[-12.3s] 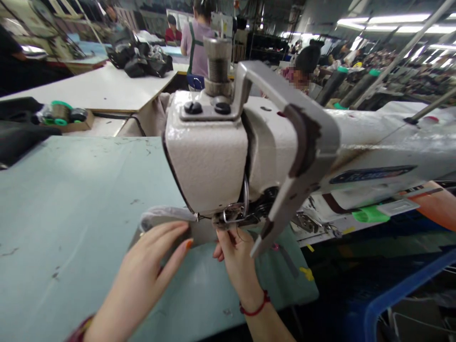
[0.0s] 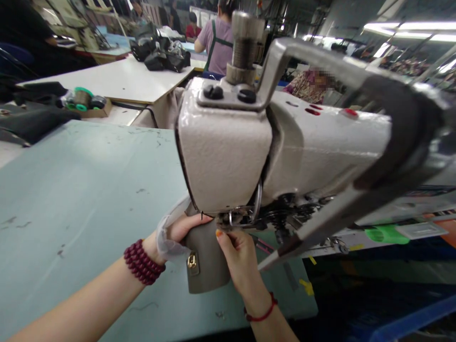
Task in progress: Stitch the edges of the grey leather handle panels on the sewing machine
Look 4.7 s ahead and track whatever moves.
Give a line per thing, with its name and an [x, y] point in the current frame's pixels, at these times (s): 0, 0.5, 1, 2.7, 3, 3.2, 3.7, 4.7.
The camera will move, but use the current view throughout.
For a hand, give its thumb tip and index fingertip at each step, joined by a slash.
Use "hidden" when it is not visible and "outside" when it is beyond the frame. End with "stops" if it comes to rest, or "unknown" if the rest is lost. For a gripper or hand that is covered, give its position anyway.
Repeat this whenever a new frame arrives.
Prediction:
right hand: [219, 231]/[225, 251] [219, 237]/[220, 252] [236, 231]/[234, 242] [224, 232]/[223, 248] [221, 242]/[218, 260] [221, 247]/[215, 270] [219, 254]/[217, 273] [224, 255]/[224, 276]

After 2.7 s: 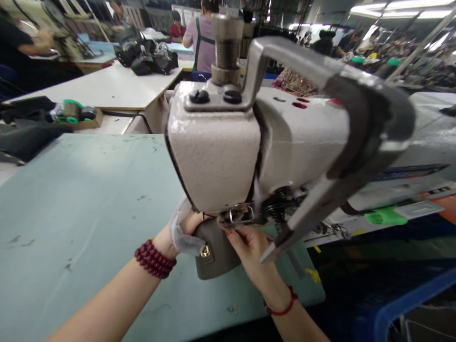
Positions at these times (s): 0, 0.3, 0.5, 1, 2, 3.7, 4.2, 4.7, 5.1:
right hand: [228, 230]/[228, 246] [225, 240]/[224, 258] [226, 245]/[223, 268] [224, 252]/[224, 270] [229, 253]/[232, 272] [224, 240]/[225, 256] [232, 236]/[232, 255] [217, 229]/[224, 250] [222, 229]/[230, 249]

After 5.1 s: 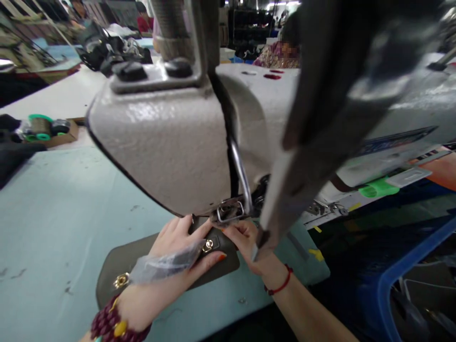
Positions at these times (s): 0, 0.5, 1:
left hand: [219, 251]/[215, 223] [215, 241]/[209, 227] [214, 238]/[215, 228]
right hand: [221, 226]/[232, 245] [228, 232]/[227, 247] [230, 243]/[223, 263]

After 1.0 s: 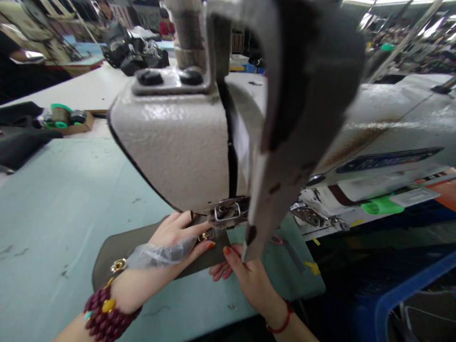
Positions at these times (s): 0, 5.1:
right hand: [225, 246]/[216, 265] [213, 227]/[210, 251]

